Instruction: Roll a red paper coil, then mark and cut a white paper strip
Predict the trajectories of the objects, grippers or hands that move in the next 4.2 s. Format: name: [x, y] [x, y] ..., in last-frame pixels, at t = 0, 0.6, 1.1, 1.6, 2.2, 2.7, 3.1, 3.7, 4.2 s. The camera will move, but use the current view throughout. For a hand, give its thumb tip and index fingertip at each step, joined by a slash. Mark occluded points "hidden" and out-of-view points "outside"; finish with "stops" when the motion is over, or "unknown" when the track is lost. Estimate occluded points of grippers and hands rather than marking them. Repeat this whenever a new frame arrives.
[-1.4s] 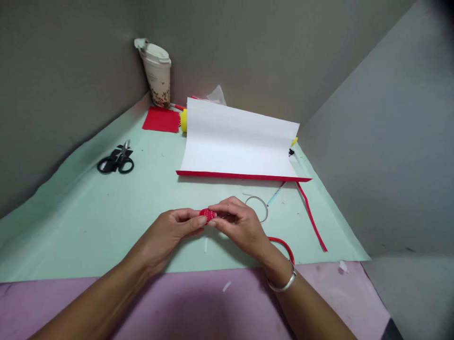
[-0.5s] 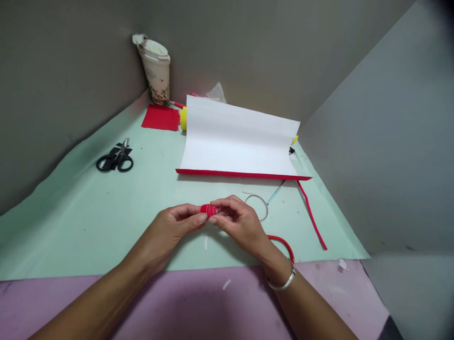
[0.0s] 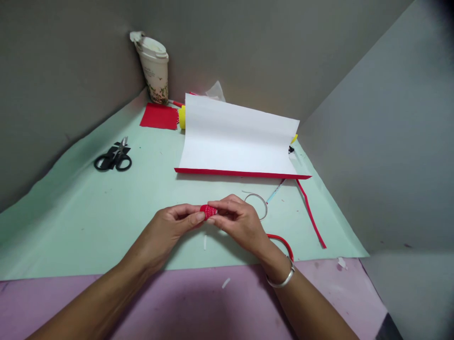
right hand: [207, 221]/[206, 206] [206, 220]/[206, 206] [205, 222]/[207, 207] [205, 221]/[208, 206] [208, 210]/[210, 208] [205, 219]/[209, 203] [206, 220]/[208, 199] [207, 217]/[209, 202] [206, 214]/[210, 203]

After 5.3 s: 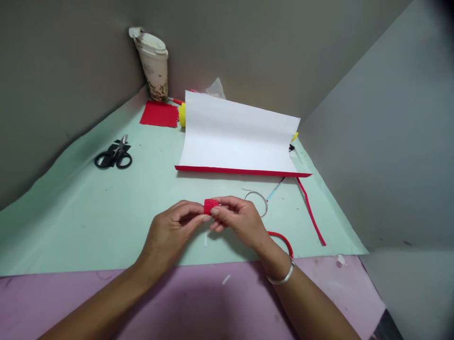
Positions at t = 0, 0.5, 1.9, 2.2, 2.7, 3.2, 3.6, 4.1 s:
red paper coil: [211, 206] [211, 207] [203, 209] [203, 209] [203, 211] [201, 211] [201, 215] [203, 217]
right hand: [209, 210]/[209, 205] [209, 213]/[209, 203] [208, 215]/[207, 207] [208, 216]/[209, 210] [209, 218]/[209, 213] [209, 220]/[201, 213] stops

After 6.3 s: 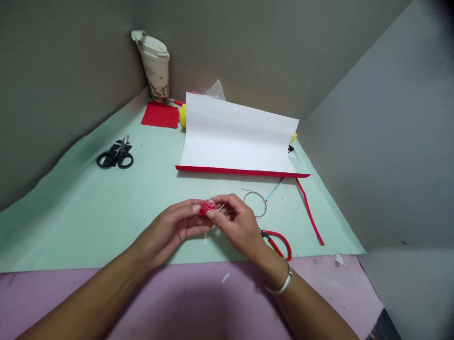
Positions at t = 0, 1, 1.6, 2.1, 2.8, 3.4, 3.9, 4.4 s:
red paper coil: [207, 207] [208, 210] [211, 209] [212, 209] [209, 210] [208, 212] stops
left hand: [204, 207]/[210, 207] [210, 212]/[208, 212] [210, 209]/[210, 214] [212, 210]/[209, 217] [208, 220]/[204, 219] [205, 221]/[203, 223] [207, 221]/[205, 226] [206, 226]/[207, 227]
right hand: [207, 213]/[209, 204] [208, 219]/[204, 204] [212, 213]/[212, 206] [212, 214]/[212, 207] [211, 218]/[211, 208] [211, 218]/[210, 210] [210, 220]/[209, 214] [212, 219]/[212, 210]

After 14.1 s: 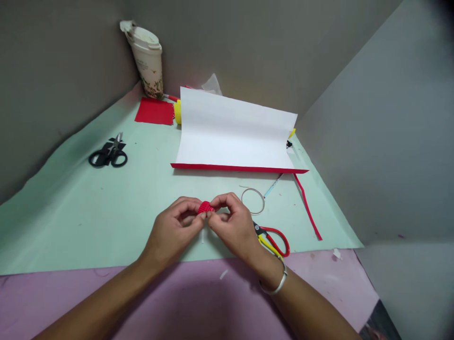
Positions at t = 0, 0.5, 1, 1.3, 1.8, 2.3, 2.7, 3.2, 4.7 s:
right hand: [209, 215]/[211, 209] [210, 218]/[209, 210] [209, 218]/[206, 213] [210, 218]/[208, 214] [209, 213]/[207, 206] [209, 213]/[205, 208] [210, 213]/[206, 210] [212, 215]/[207, 211] [211, 219]/[205, 215]

